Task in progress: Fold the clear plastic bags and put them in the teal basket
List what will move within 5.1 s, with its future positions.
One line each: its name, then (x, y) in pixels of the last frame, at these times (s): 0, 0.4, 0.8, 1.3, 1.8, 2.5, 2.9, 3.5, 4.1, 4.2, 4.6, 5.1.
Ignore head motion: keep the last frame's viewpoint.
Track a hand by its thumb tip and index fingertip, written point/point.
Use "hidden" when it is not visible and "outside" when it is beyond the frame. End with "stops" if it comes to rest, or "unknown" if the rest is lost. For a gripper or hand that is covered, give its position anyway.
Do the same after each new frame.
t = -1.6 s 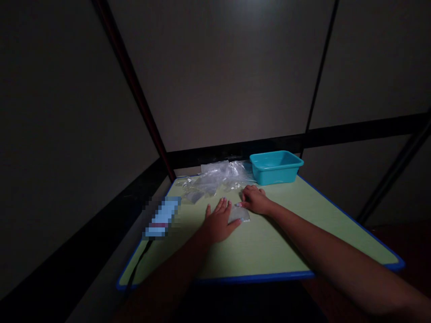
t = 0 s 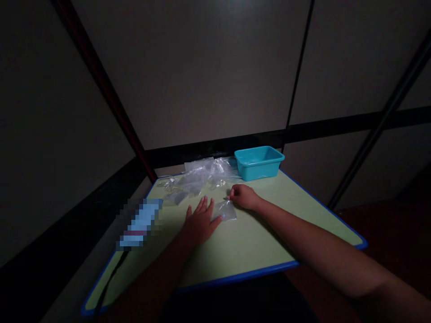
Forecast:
left hand: (220, 218)/(214, 202) (220, 217)/(213, 201) (222, 218)/(213, 198) (231, 226)/(218, 203) (229, 226)/(219, 200) (231, 228)/(222, 206) (232, 230)/(224, 204) (226, 221)/(227, 214) (221, 218)/(223, 211) (221, 218)/(224, 211) (223, 220)/(226, 205) (224, 214)/(221, 199)
right hand: (229, 198)/(233, 199) (229, 204)/(229, 198) (232, 201)/(230, 196) (226, 202)/(227, 196) (229, 203)/(228, 198) (220, 205)/(227, 211) (219, 200)/(223, 210) (219, 206)/(218, 210) (229, 210)/(223, 198) (225, 210)/(223, 201) (228, 215)/(225, 210) (226, 213)/(228, 212)

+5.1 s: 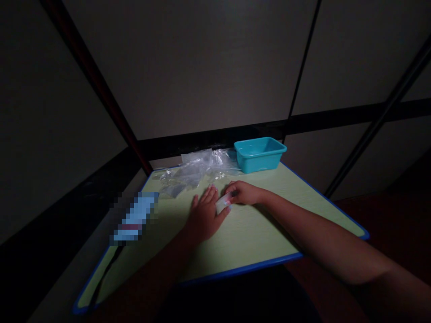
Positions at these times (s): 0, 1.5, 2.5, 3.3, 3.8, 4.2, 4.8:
small folded clear plastic bag: (222, 204) (210, 206) (212, 206) (210, 205) (210, 205) (211, 205) (215, 204)
left hand: (224, 206)/(220, 191) (201, 199)/(200, 196) (208, 202)/(200, 199) (210, 206)/(203, 198) (213, 212)/(206, 199) (213, 214)/(206, 200) (215, 211)/(213, 195)
right hand: (225, 205)/(227, 204) (219, 199)/(213, 195) stops

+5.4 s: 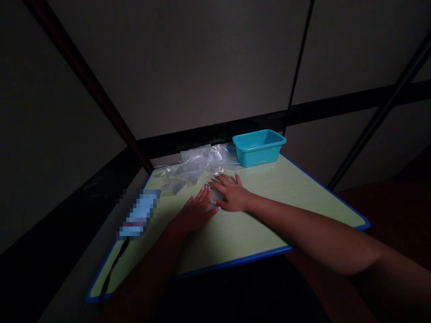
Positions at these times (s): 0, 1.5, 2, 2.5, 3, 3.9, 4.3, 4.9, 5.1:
left hand: (216, 209)/(213, 191) (217, 201)/(219, 200) (212, 212)/(216, 213) (203, 216)/(211, 204) (206, 221)/(213, 210) (207, 223)/(214, 207) (211, 224)/(218, 208) (207, 208)/(213, 205) (199, 190)/(201, 191)
right hand: (214, 203)/(209, 183) (220, 196)/(216, 179) (220, 195)/(216, 180) (220, 196)/(212, 183) (212, 213)/(201, 198) (214, 212)/(211, 190) (213, 216)/(211, 190) (211, 209)/(205, 191) (210, 210)/(204, 192)

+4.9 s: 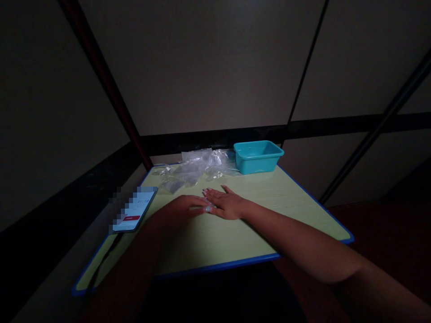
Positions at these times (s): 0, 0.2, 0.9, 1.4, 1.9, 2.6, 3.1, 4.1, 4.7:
small folded clear plastic bag: (209, 205) (206, 204) (212, 199) (209, 198) (209, 198) (202, 196) (203, 189) (261, 179) (293, 150)
teal plastic basket: (258, 157) (258, 157) (258, 157) (258, 157) (258, 157) (258, 157) (258, 157) (256, 155) (261, 168)
left hand: (204, 209)/(209, 207) (198, 191)/(199, 193) (209, 207)/(203, 202) (211, 210)/(203, 203) (211, 201)/(205, 190) (204, 194)/(202, 192) (202, 189)/(196, 187) (243, 147)/(239, 149) (245, 161)/(246, 160)
right hand: (207, 211)/(202, 193) (206, 212)/(202, 194) (220, 189)/(225, 191) (213, 202)/(218, 196) (217, 197)/(213, 189) (211, 191)/(205, 184) (206, 182)/(212, 186) (266, 170)/(264, 174) (298, 139)/(296, 146)

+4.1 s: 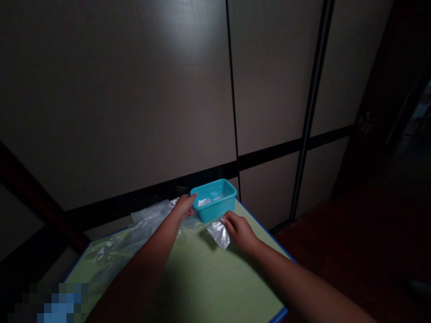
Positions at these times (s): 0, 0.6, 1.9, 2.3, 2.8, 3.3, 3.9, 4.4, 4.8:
small folded clear plastic bag: (219, 233) (234, 204) (216, 227) (216, 224) (215, 227) (216, 226) (217, 226) (210, 206) (210, 206)
teal plastic basket: (214, 200) (219, 217) (225, 221) (228, 221) stops
left hand: (199, 195)/(197, 197) (201, 213)/(202, 212) (210, 220)/(209, 213) (210, 220)/(209, 214) (208, 220)/(209, 214) (208, 220)/(209, 213) (208, 220)/(209, 214) (209, 218)/(209, 212) (208, 217)/(208, 212)
right hand: (222, 221)/(223, 225) (237, 191)/(239, 195) (210, 217)/(214, 220) (217, 217)/(211, 217) (223, 229)/(217, 227) (220, 230)/(214, 229) (221, 233)/(215, 228) (218, 209)/(212, 211) (217, 187)/(212, 194)

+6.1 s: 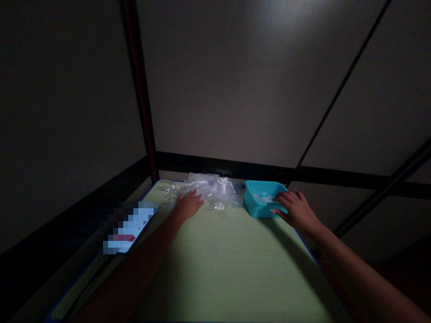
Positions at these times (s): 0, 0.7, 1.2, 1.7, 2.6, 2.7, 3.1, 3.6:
crinkled clear plastic bag: (179, 193) (198, 197) (208, 213) (215, 224) (208, 245) (210, 238) (203, 235) (209, 246)
left hand: (203, 202)/(203, 197) (195, 193)/(193, 186) (210, 210)/(209, 211) (218, 227)/(214, 226) (223, 240)/(224, 232) (218, 233)/(217, 231) (203, 215)/(200, 216) (206, 222)/(204, 220)
right hand: (274, 209)/(273, 202) (223, 217)/(221, 201) (212, 224)/(214, 221) (229, 210)/(227, 215) (219, 221)/(222, 228) (220, 220)/(222, 228) (219, 226)/(222, 227) (223, 216)/(229, 223)

